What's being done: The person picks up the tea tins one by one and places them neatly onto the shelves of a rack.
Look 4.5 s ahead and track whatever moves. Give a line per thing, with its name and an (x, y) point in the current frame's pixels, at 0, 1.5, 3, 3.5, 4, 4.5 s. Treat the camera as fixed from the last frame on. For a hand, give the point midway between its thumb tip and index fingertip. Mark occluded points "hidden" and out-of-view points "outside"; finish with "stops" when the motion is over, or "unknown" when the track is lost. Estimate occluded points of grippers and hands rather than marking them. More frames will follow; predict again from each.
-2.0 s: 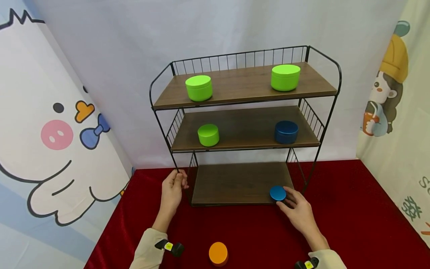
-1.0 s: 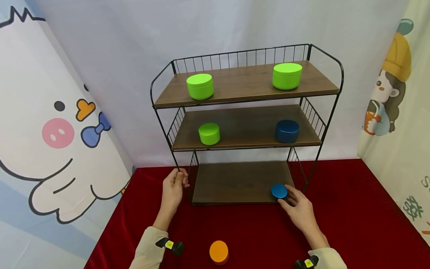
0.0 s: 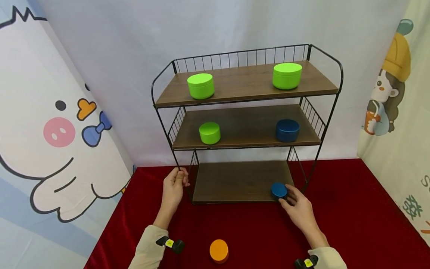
right hand: (277, 189) (253, 198) (233, 221) (228, 228) (223, 230) (220, 234)

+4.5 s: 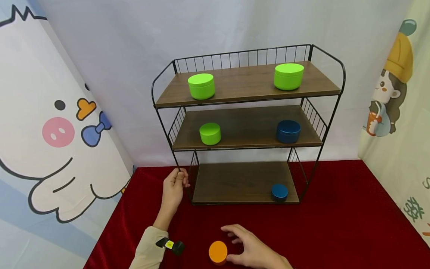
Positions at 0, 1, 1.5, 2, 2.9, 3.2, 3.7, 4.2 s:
small orange tea tin: (218, 253) (216, 253) (218, 244) (220, 231) (216, 215) (218, 209) (213, 202) (212, 193)
right hand: (220, 235) (215, 244) (216, 236) (217, 225) (214, 209) (216, 204) (212, 197) (210, 190)

